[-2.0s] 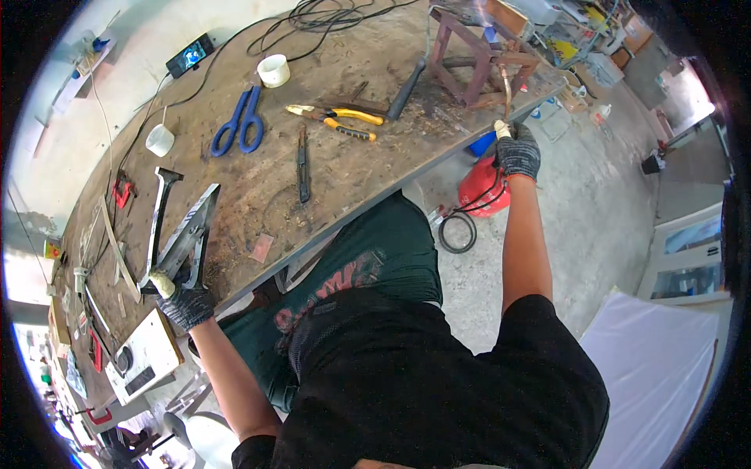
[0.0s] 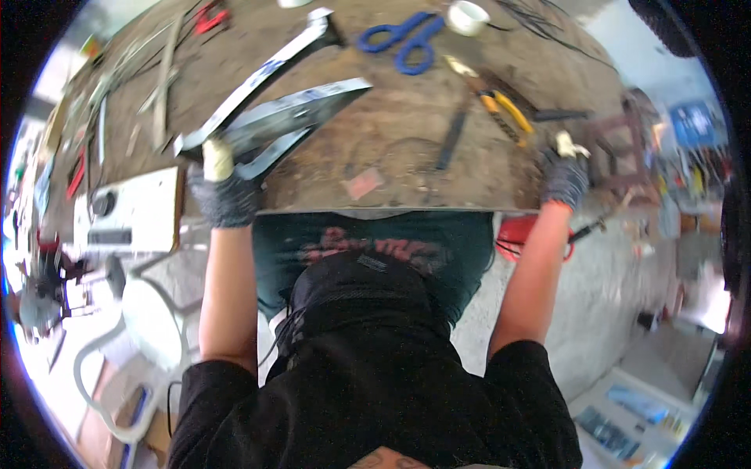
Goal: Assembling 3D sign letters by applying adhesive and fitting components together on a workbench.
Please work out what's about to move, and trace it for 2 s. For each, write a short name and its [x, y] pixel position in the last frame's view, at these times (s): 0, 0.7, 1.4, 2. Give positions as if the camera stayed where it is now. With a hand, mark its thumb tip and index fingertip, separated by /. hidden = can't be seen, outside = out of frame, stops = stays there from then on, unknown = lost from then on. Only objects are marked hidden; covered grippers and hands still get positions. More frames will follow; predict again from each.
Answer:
metal 3D sign letter with white film: [272, 106] [301, 103] [313, 107] [310, 111]
left hand: [206, 132]/[237, 117] [250, 106]/[253, 87] [270, 112]/[262, 90] [276, 124]/[259, 95]

